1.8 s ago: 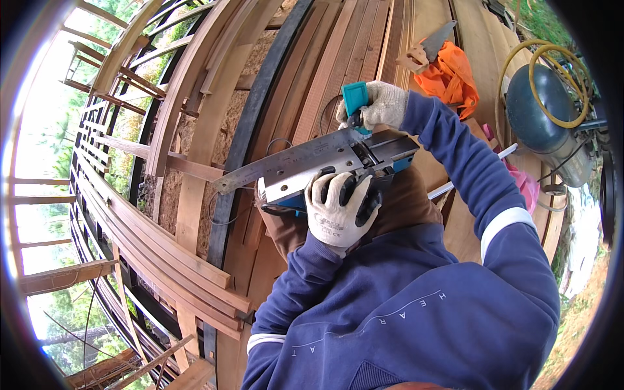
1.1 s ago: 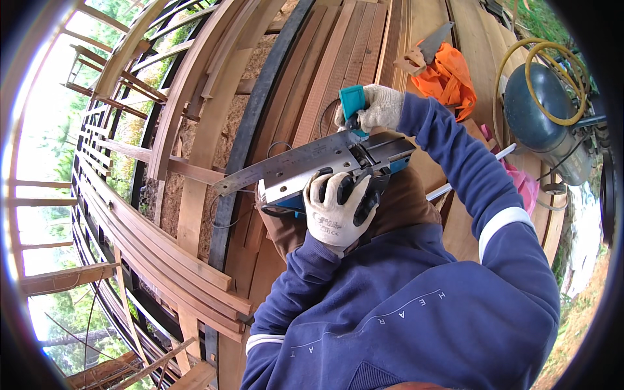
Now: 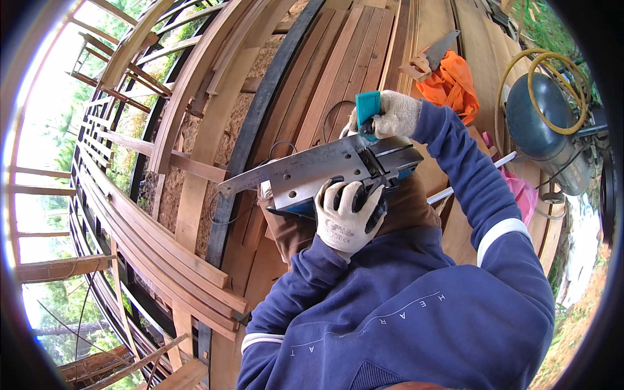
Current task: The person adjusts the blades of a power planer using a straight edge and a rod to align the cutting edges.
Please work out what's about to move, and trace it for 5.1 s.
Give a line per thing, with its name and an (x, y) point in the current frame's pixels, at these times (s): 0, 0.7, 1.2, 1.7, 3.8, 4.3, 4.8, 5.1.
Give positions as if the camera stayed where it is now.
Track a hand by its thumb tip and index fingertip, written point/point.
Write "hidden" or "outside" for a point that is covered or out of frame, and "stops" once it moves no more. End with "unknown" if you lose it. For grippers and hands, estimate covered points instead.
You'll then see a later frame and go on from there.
left hand: (378, 214)/(381, 188) (376, 211)/(378, 184) (374, 211)/(376, 183) (373, 211)/(375, 183) (368, 207)/(371, 176) stops
right hand: (372, 130)/(355, 127) (366, 128)/(353, 125) (358, 128)/(344, 124) (354, 128)/(341, 126) (349, 126)/(335, 124) stops

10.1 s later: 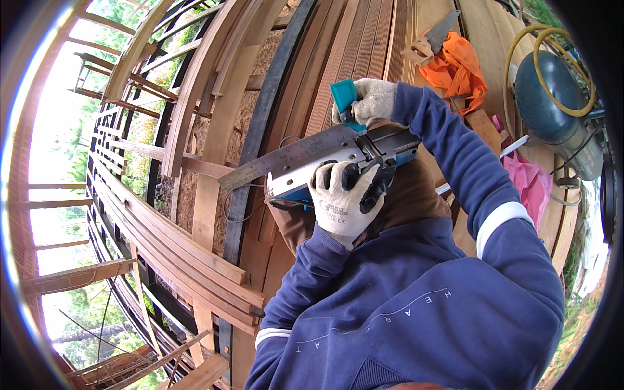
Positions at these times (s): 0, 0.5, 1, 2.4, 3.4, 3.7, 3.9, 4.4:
steel square with teal handle: (309, 147) (313, 158) (311, 166) (313, 170) stops
right hand: (350, 115)/(338, 114) (374, 132)/(351, 127) (367, 135)/(347, 132) (365, 136)/(349, 132) (368, 137)/(355, 134) stops

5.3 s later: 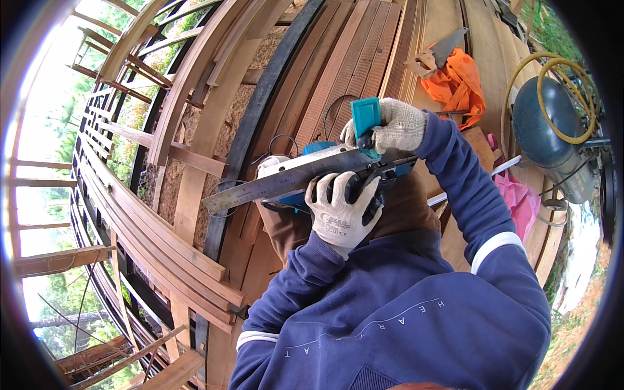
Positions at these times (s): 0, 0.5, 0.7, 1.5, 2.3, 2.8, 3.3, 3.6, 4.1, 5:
blue power planer with metal sole: (331, 174) (332, 174) (332, 174) (330, 175) (331, 175) (331, 175) (331, 175) (331, 176) (345, 186) (335, 175)
steel square with teal handle: (312, 173) (312, 173) (311, 173) (311, 172) (313, 172) (311, 173) (311, 173) (315, 161) (428, 120) (308, 146)
right hand: (372, 143)/(352, 138) (370, 145)/(352, 136) (373, 143)/(351, 138) (370, 144)/(354, 139) (376, 144)/(352, 138) (369, 146)/(358, 140) (371, 145)/(356, 140) (384, 131)/(362, 123) (457, 148)/(455, 135) (364, 117)/(346, 114)

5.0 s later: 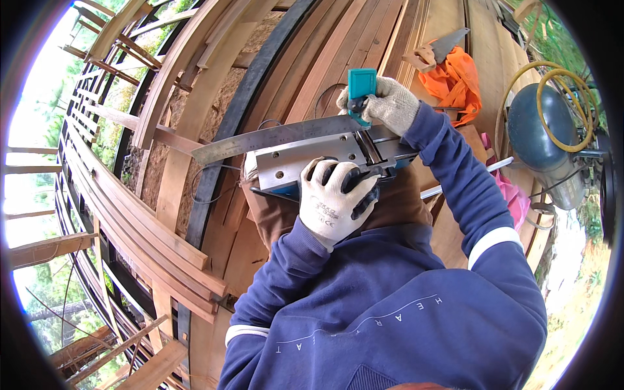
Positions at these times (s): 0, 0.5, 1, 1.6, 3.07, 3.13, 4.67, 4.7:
blue power planer with metal sole: (330, 161) (329, 158) (329, 158) (329, 157) (329, 155) (329, 156) (345, 162) (344, 163)
steel square with teal handle: (302, 130) (297, 132) (296, 133) (295, 133) (296, 133) (295, 133) (430, 163) (430, 162)
left hand: (366, 201)/(375, 178) (365, 200)/(373, 176) (364, 200)/(373, 175) (363, 200)/(372, 175) (362, 197)/(371, 170) (362, 197)/(370, 169) (367, 216)/(384, 199) (367, 216)/(384, 199)
right hand: (362, 103)/(344, 99) (356, 103)/(337, 99) (355, 108)/(339, 96) (355, 107)/(337, 97) (357, 109)/(335, 98) (353, 107)/(335, 99) (427, 166)/(424, 166) (428, 166)/(425, 168)

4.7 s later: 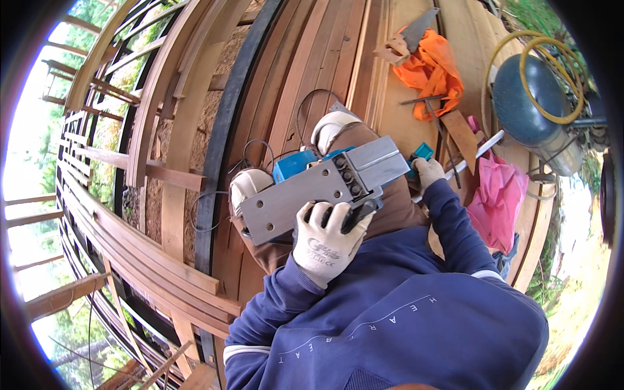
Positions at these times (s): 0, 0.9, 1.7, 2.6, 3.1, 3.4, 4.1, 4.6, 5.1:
rusty T-handle wrench rod: (440, 129) (468, 90) (416, 123) (385, 87) (333, 114) (318, 116) (418, 112) (423, 101) (410, 102)
left hand: (356, 233)/(370, 214) (367, 233)/(375, 219) (372, 229)/(379, 213) (371, 230)/(378, 212) (374, 227)/(380, 213) (368, 229)/(375, 214) stops
right hand: (416, 160)/(413, 162) (471, 98)/(459, 70) (537, 42)/outside (394, 14)/outside outside (508, 8)/(331, 15) (447, 29)/outside (447, 15)/outside (428, 13)/outside

